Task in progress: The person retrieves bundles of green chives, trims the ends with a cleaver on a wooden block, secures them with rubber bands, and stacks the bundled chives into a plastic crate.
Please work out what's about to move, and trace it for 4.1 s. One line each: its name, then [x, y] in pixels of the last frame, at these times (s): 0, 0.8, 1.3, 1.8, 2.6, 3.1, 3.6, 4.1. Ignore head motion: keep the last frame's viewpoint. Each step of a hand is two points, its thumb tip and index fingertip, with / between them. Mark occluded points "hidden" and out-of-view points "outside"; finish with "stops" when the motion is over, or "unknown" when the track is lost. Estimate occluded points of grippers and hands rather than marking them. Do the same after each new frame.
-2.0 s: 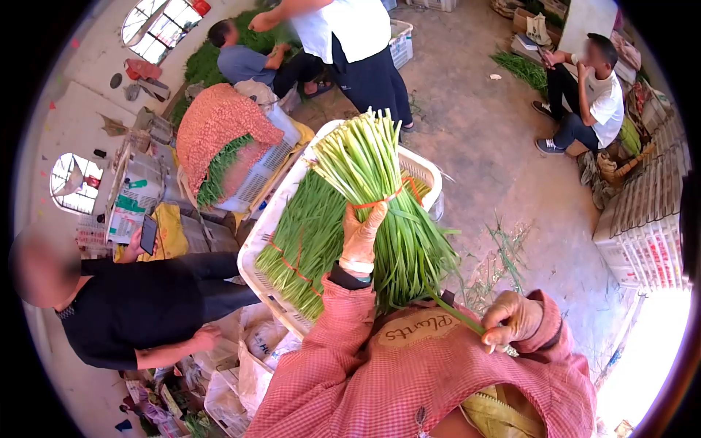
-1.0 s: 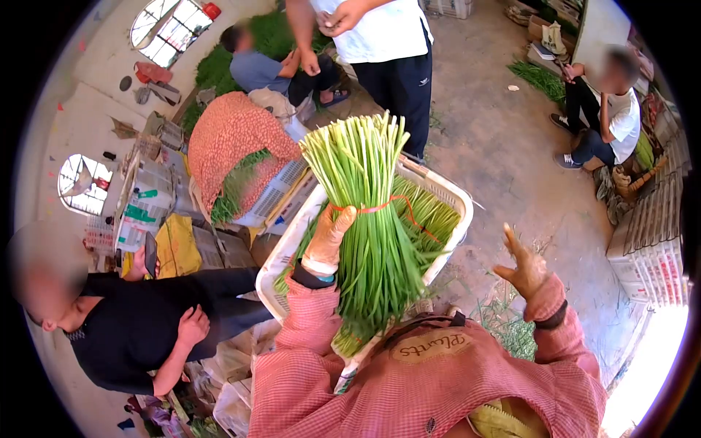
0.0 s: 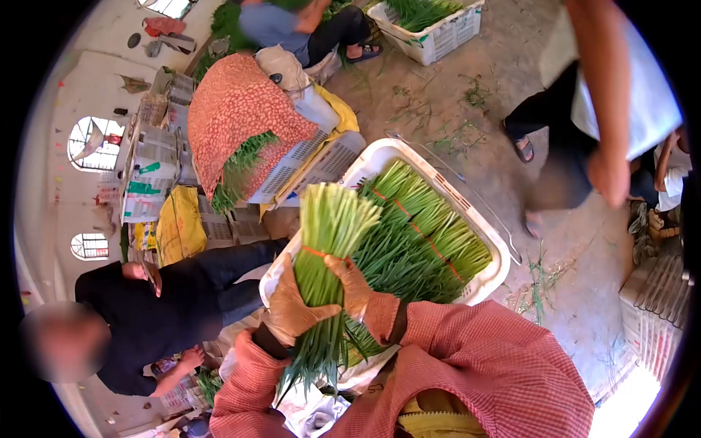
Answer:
chive bundle with red band: [323, 274] [367, 210] [357, 214] [354, 220] [339, 229] [336, 235] stops
left hand: [335, 307]/[293, 251] [388, 223]/[360, 191] [380, 206]/[357, 178] [370, 226]/[351, 197] [414, 424]/[408, 426] [494, 375]/[490, 375] [493, 394]/[493, 391] [500, 418]/[500, 414]
right hand: [326, 258]/[324, 254] [385, 202]/[366, 183] [391, 184]/[365, 171] [402, 189]/[370, 171] [398, 194]/[363, 172] [422, 267]/[400, 262] [402, 327]/[378, 319] [398, 320]/[387, 305]

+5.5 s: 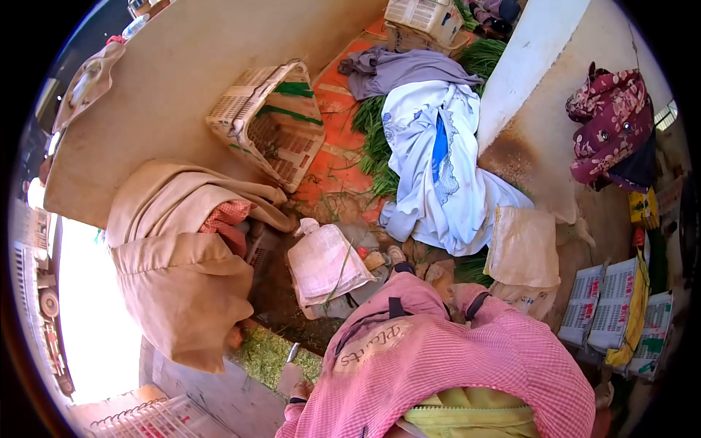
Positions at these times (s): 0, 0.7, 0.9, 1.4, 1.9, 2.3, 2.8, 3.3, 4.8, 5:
chive bundle with red band: hidden [385, 184] [385, 184] [385, 184] [379, 199] [323, 152] [304, 279] [341, 276] outside [268, 437]
light blue floral cloth: [440, 164] [438, 153] [440, 159] [422, 154] stops
left hand: [307, 379]/[307, 380] [374, 288]/[368, 289] [403, 215]/[386, 212] [430, 223]/[425, 233] [420, 234]/[408, 238] [311, 222]/[267, 220] [343, 327]/[334, 302] [372, 325]/[341, 297] [281, 430]/[250, 430] [291, 424]/[273, 429]
right hand: [446, 302]/[451, 293] [419, 213]/[413, 209] [445, 206]/[447, 208] [393, 223]/[382, 216] [397, 204]/[381, 196] [337, 188]/[325, 168] [324, 278]/[300, 257] [339, 117]/[346, 120] [313, 430]/[286, 421] [308, 393]/[295, 385]

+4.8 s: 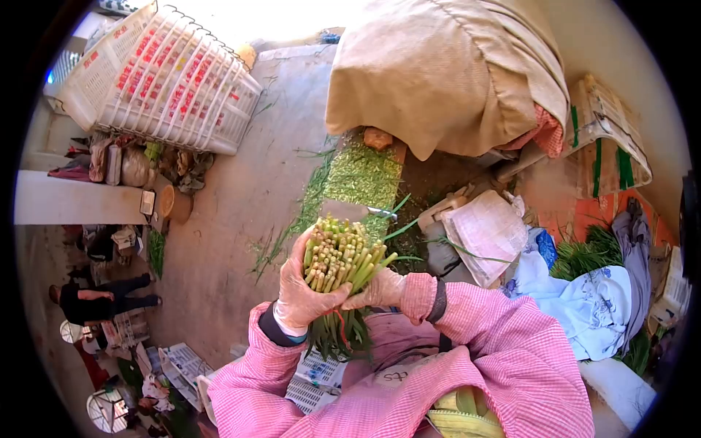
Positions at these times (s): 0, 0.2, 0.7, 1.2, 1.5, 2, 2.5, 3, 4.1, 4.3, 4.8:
chive bundle with red band: [340, 274] [298, 245] [324, 237] [323, 247] [320, 242] [316, 240] [322, 234] [264, 270] [265, 402] [243, 410] [181, 383]
left hand: [349, 283]/[321, 228] [311, 248]/[293, 223] [347, 233]/[331, 218] [352, 233]/[340, 224] [349, 230]/[337, 219] [348, 229]/[335, 219] [339, 231]/[327, 219] [252, 277]/[266, 233] [290, 431]/[263, 403] [263, 433]/[240, 406] [218, 411]/[187, 391]
right hand: [347, 310]/[337, 261] [354, 254]/[358, 234] [371, 216]/[367, 206] [365, 231]/[368, 228] [370, 233]/[373, 230] [366, 228]/[371, 232] [353, 223]/[360, 211] [276, 269]/[277, 257] [217, 335]/[195, 312] [236, 314]/[227, 276] [203, 381]/[183, 353]

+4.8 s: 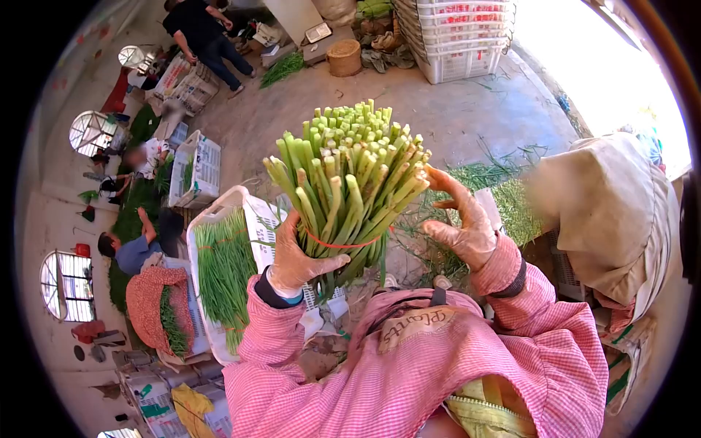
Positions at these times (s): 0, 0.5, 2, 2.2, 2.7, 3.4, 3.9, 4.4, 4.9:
chive bundle with red band: [348, 192] [383, 210] [379, 244] [393, 235] [366, 223] [361, 234] [368, 228] [344, 245] [366, 287]
left hand: [348, 260]/[326, 203] [347, 236]/[348, 190] [384, 257]/[359, 223] [396, 260]/[375, 218] [341, 273]/[353, 261] [355, 260]/[353, 245] [380, 241]/[348, 221] [333, 264]/[329, 244] [359, 310]/[347, 287]
right hand: [419, 225]/[424, 179] [382, 235]/[377, 235] [510, 34]/[503, 19] [467, 175]/[460, 182] [395, 256]/[377, 256] [391, 241]/[381, 228] [386, 240]/[378, 212] [376, 273]/[370, 266] [420, 262]/[406, 245]

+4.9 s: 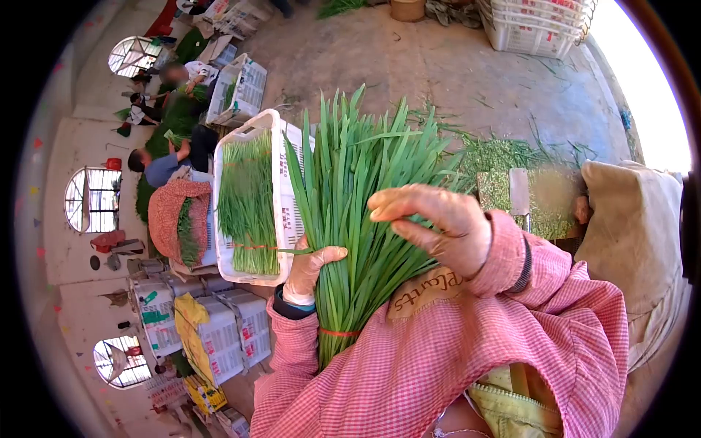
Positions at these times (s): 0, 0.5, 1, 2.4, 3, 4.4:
chive bundle with red band: [356, 230] [352, 233] [349, 236] [351, 235] [344, 237] [341, 211]
left hand: [341, 251]/[339, 225] [336, 253]/[333, 228] [336, 259]/[332, 233] [336, 263]/[332, 238] [339, 269]/[331, 235] [330, 214]/[329, 199]
right hand: [404, 218]/[392, 196] [378, 262]/[379, 246] [374, 260]/[369, 238] [393, 244]/[393, 233] [367, 144]/[362, 105] [344, 212]/[346, 203]

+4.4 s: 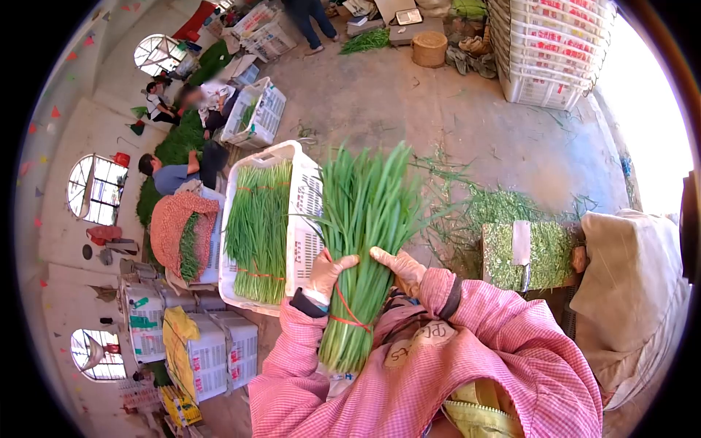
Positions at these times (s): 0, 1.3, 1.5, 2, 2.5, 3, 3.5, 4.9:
chive bundle with red band: [364, 254] [397, 256] [407, 260] [424, 254] [415, 239] [426, 204] [365, 226] [370, 295]
left hand: [353, 256]/[352, 241] [396, 262]/[387, 236] [407, 260]/[396, 234] [430, 262]/[422, 234] [410, 233]/[410, 217] [315, 202]/[316, 152] [339, 202]/[352, 189] [360, 321]/[380, 298]
right hand: [369, 255]/[367, 247] [438, 183]/[436, 145] [397, 246]/[391, 222] [401, 181]/[401, 161] [438, 283]/[409, 271] [426, 206]/[402, 154] [453, 288]/[453, 273] [422, 286]/[390, 247]

